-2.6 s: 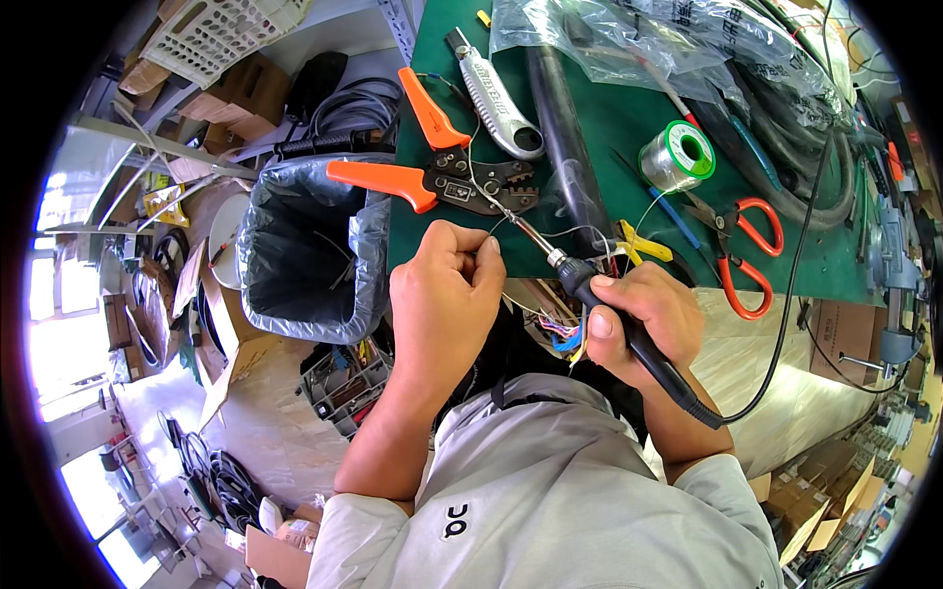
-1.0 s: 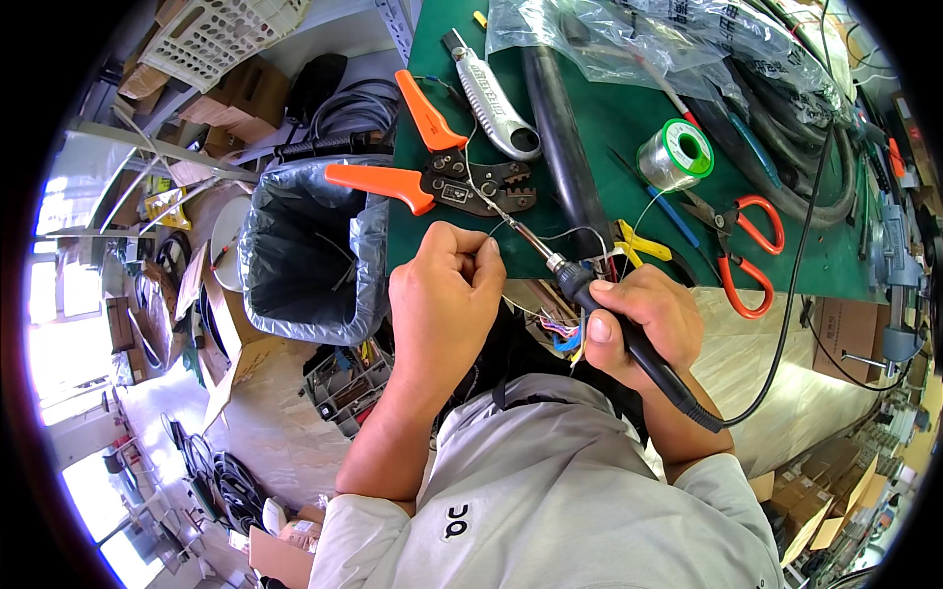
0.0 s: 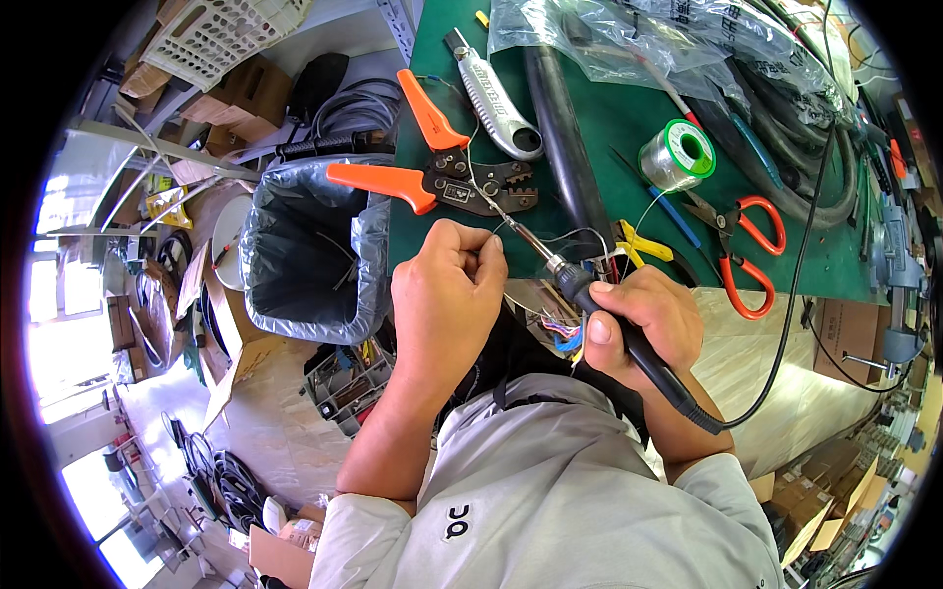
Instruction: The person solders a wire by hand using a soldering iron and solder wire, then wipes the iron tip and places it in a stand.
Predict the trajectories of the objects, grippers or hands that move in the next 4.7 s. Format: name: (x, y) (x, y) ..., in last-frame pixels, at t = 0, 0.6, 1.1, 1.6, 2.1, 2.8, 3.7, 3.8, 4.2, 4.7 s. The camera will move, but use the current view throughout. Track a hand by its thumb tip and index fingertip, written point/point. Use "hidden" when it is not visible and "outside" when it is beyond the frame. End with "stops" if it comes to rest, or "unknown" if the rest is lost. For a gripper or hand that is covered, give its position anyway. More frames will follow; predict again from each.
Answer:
black-handled soldering iron: (588, 296) (590, 297) (589, 296) (590, 297) (597, 298) (591, 294) (598, 297) (602, 294) (585, 284) (576, 280)
strand of solder wire: (495, 230) (497, 229) (497, 230) (498, 230) (497, 231) (496, 230) (492, 232) (476, 223) (483, 212) (484, 210)
left hand: (492, 241)/(481, 248) (493, 242)/(483, 247) (495, 243)/(483, 247) (495, 241)/(482, 248) (493, 242)/(482, 249) (494, 241)/(481, 250) (486, 243)/(475, 248) (476, 236)/(466, 243) (480, 225)/(465, 231) (483, 225)/(468, 229)
right hand: (585, 309)/(603, 289) (586, 312)/(605, 288) (588, 314)/(605, 287) (587, 313)/(605, 287) (595, 312)/(611, 291) (590, 308)/(607, 282) (598, 311)/(615, 290) (599, 310)/(616, 287) (577, 297)/(599, 271) (569, 296)/(588, 266)

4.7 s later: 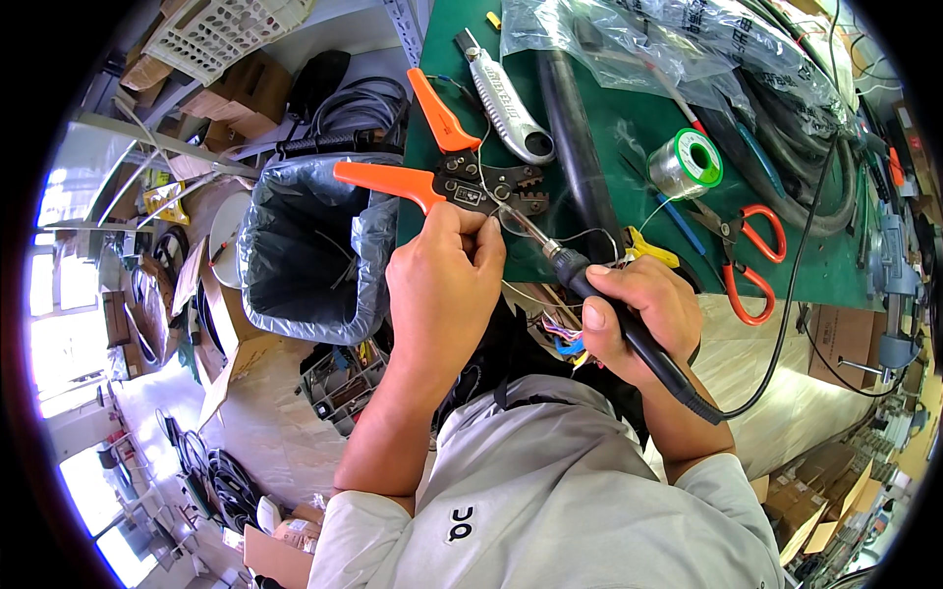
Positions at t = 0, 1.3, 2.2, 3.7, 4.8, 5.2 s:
strand of solder wire: (494, 214) (496, 235) (474, 217) (490, 218) (485, 215) (491, 232)
left hand: (492, 228)/(476, 232) (495, 239)/(489, 236) (473, 230)/(467, 236) (487, 234)/(473, 239) (481, 225)/(473, 231) (476, 239)/(484, 241)
right hand: (580, 301)/(600, 272) (601, 310)/(622, 278) (598, 303)/(619, 275) (578, 303)/(597, 279) (590, 307)/(610, 280) (586, 306)/(607, 279)

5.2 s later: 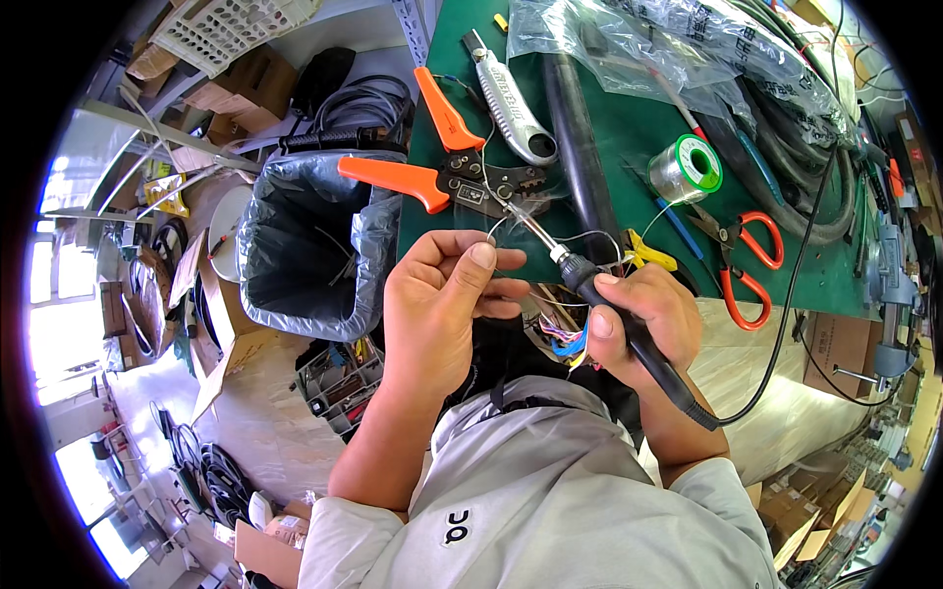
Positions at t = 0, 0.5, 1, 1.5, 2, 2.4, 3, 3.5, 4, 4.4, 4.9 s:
left hand: (478, 237)/(485, 240) (483, 234)/(476, 244) (492, 236)/(479, 240) (486, 233)/(475, 237) (486, 235)/(475, 236) (485, 231)/(476, 236) (489, 227)/(477, 236) (494, 227)/(480, 239) (492, 231)/(479, 237) stops

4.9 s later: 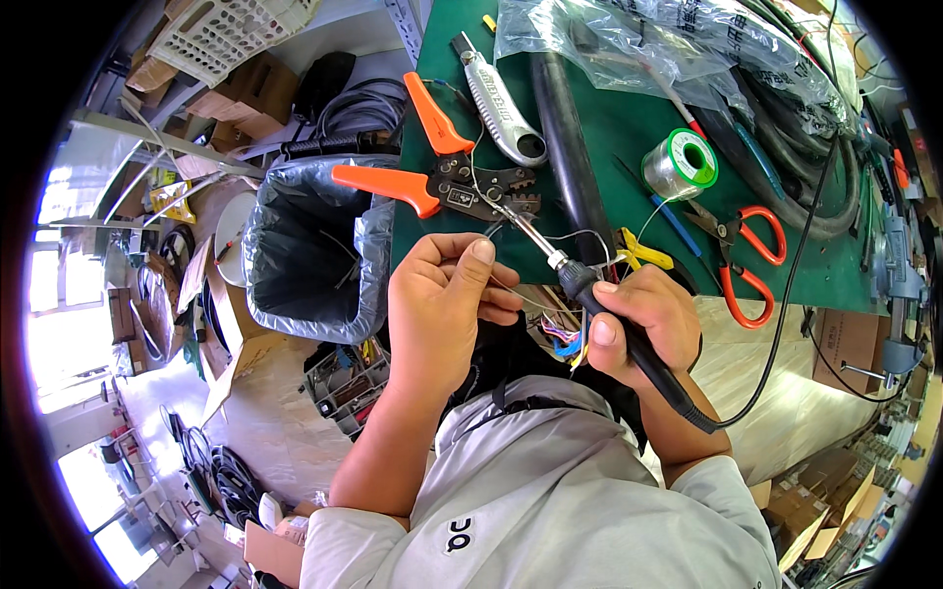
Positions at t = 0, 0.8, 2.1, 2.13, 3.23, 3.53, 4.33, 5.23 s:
black-handled soldering iron: (592, 296) (589, 293) (586, 297) (586, 296) (583, 298) (647, 295) (683, 210) (698, 219)
strand of solder wire: (489, 231) (491, 222) (495, 222) (495, 222) (499, 220) (482, 222) (500, 283) (500, 283)
thin twisted lead wire: (477, 186) (477, 186) (477, 186) (477, 186) (477, 186) (477, 186) (477, 186) (509, 136)
left hand: (481, 236)/(486, 249) (492, 229)/(477, 248) (493, 230)/(479, 249) (493, 230)/(479, 249) (498, 227)/(485, 244) (483, 230)/(478, 240) (450, 171)/(482, 152) (443, 73)/(448, 69)
right hand: (586, 311)/(604, 288) (586, 309)/(601, 284) (582, 308)/(595, 289) (582, 308)/(595, 289) (582, 313)/(593, 290) (663, 332)/(675, 290) (611, 273)/(654, 216) (662, 255)/(683, 223)

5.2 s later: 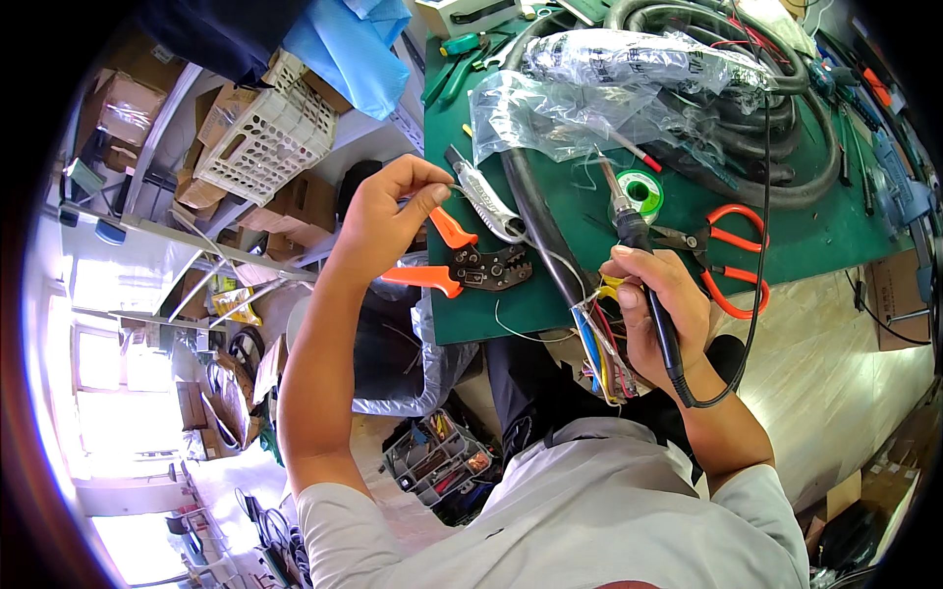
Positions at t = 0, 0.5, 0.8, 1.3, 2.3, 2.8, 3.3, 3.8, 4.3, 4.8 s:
black-handled soldering iron: (637, 243) (588, 237) (593, 243) (697, 217) (671, 220) (675, 218) (677, 214) (680, 218) (688, 229) (690, 222)
thin twisted lead wire: (498, 224) (454, 250) (445, 269) (458, 247) (499, 239) (501, 237) (505, 237) stops
left hand: (440, 189)/(444, 185) (372, 226)/(368, 228) (371, 248)/(365, 247) (366, 220)/(366, 210) (439, 174)/(406, 166) (441, 174)/(402, 167) (447, 176)/(411, 168) (443, 175)/(409, 168) (444, 173)/(405, 167) (451, 168)/(413, 162)
right hand: (621, 280)/(620, 251) (540, 309)/(558, 253) (604, 300)/(571, 237) (753, 223)/(707, 188) (715, 179)/(677, 194) (713, 172)/(677, 192) (719, 166)/(682, 187) (721, 180)/(683, 195) (732, 196)/(696, 203) (747, 195)/(700, 195)

